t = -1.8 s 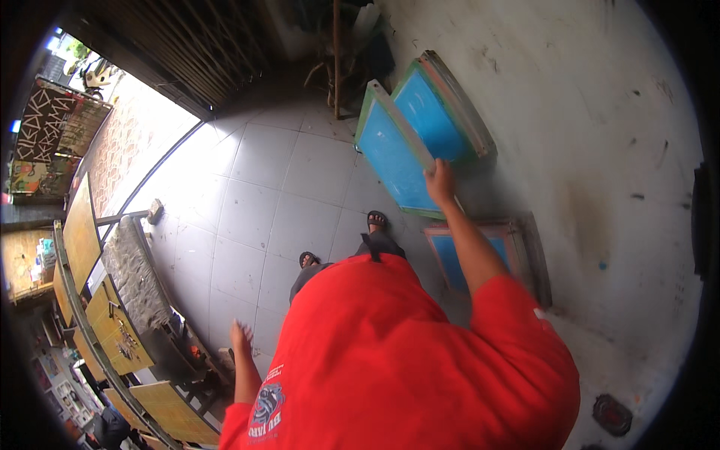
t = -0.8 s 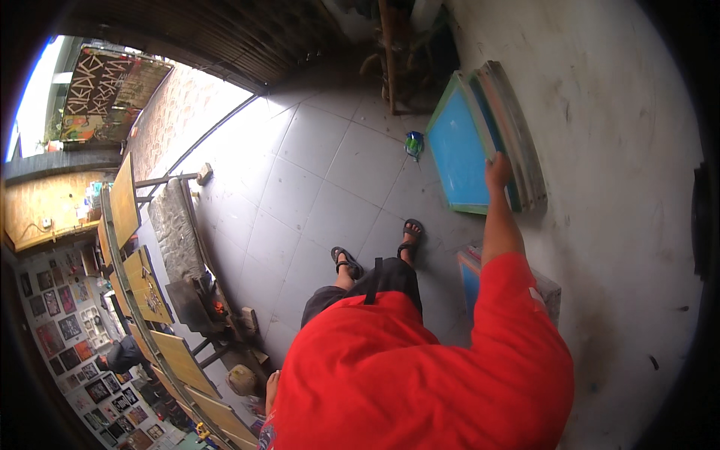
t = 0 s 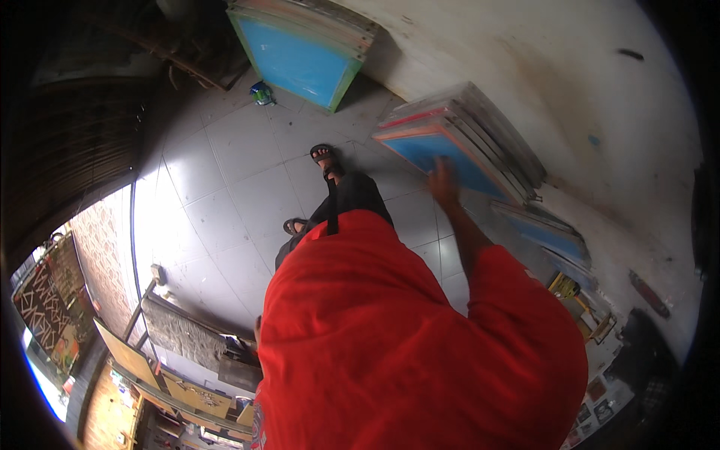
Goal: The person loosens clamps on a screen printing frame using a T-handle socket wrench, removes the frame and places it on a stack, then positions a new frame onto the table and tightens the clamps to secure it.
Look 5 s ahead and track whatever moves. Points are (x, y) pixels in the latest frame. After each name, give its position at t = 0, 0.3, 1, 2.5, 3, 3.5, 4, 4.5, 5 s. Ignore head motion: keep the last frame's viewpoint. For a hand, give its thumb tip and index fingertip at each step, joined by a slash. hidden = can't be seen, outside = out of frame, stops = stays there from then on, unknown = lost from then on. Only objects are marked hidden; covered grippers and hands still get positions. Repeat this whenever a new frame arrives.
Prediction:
aluminium frame with blue screen: (436, 155) (438, 159) (399, 202) (251, 411) (280, 420) (276, 413) stops
left hand: (258, 315)/(263, 312) (252, 304)/(253, 298) (317, 347)/(320, 343) (316, 426)/(307, 415) (329, 425)/(331, 413) (322, 420)/(325, 408) (323, 416)/(325, 406) (347, 410)/(349, 409) (383, 330)/(386, 323)
right hand: (432, 173)/(439, 157) (484, 169)/(494, 154) (424, 222)/(425, 215) (201, 354)/(210, 348) (235, 401)/(240, 392) (233, 397)/(236, 386) (230, 395)/(236, 388) (188, 363)/(186, 357) (203, 382)/(208, 385)

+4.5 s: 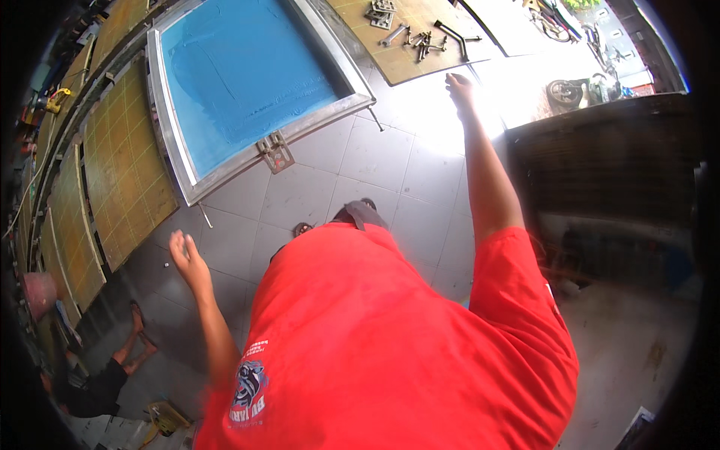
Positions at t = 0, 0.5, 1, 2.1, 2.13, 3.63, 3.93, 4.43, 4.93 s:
metal wrench: (393, 35) (393, 35) (372, 43) (321, 150) (313, 152) (266, 179) (276, 173) (277, 177) (261, 182)
left hand: (187, 239)/(179, 232) (303, 329)/(305, 331) (326, 334)/(326, 338) (267, 322)/(270, 321) (265, 323)/(268, 323) (238, 195)/(225, 170) stops
right hand: (447, 76)/(447, 76) (394, 38)/(381, 34) (366, 41)/(364, 41) (337, 148)/(336, 148) (331, 151)/(331, 151) (277, 158)/(271, 168) (284, 158)/(279, 173) (292, 154)/(288, 162) (268, 172)/(261, 179)

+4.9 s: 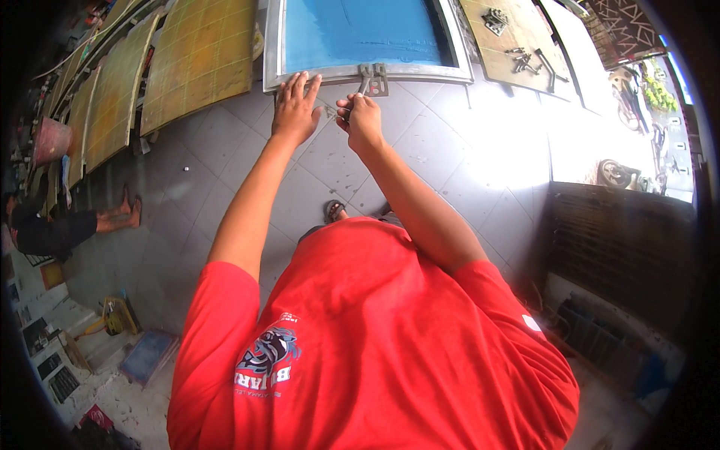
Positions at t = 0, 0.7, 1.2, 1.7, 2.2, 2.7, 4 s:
metal wrench: (361, 92) (383, 90) (364, 97) (348, 91) (397, 82) (365, 56) (380, 66)
right hand: (358, 97)/(349, 100) (383, 93)/(379, 104) (362, 104)/(358, 105) (344, 91)/(335, 90) (397, 87)/(395, 93) (361, 72)/(375, 68) (382, 76)/(392, 73)

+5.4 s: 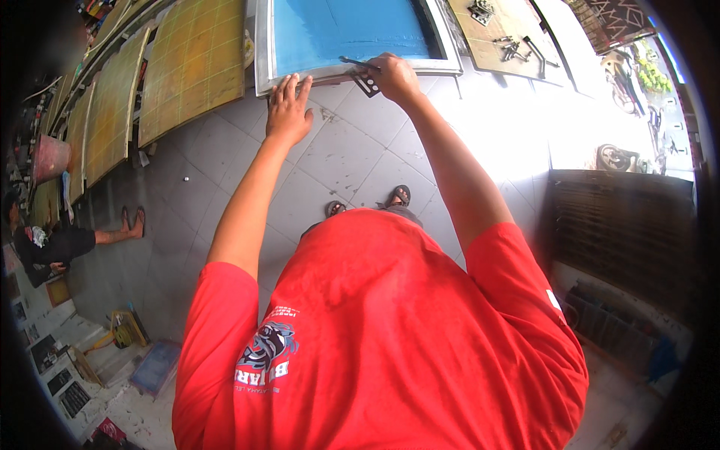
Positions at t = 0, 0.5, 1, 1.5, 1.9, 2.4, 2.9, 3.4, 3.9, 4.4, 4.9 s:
metal wrench: (363, 64) (367, 69) (454, 49) (490, 50) stops
slotted metal clamp bracket: (366, 80) (366, 82) (365, 81) (365, 81) (365, 81) (398, 75) (448, 77) (456, 79) (451, 82) stops
right hand: (369, 71)/(369, 67) (374, 73)/(375, 67) (448, 53)/(450, 48) (488, 61)/(493, 53) (388, 84)/(400, 82) (404, 81)/(396, 85) (457, 84)/(451, 88) (467, 81)/(461, 85) (462, 88)/(456, 92) (459, 88)/(455, 94) (459, 81)/(460, 81)

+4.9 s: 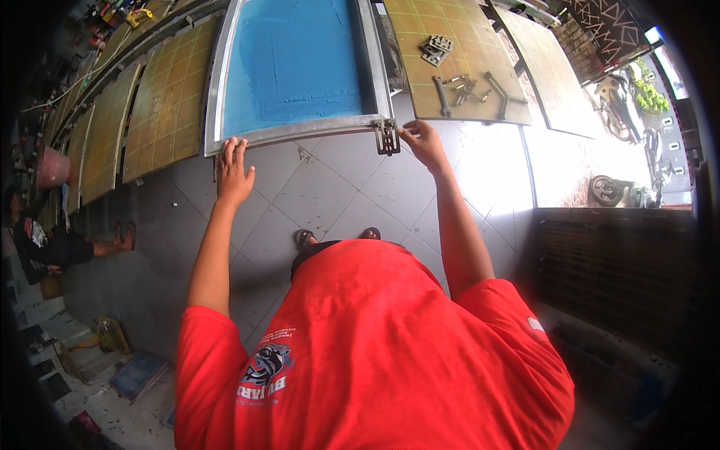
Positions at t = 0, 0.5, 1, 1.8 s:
right hand: (397, 133)/(403, 132) (385, 125)/(389, 117) (384, 124)/(380, 118) (396, 133)/(395, 136)

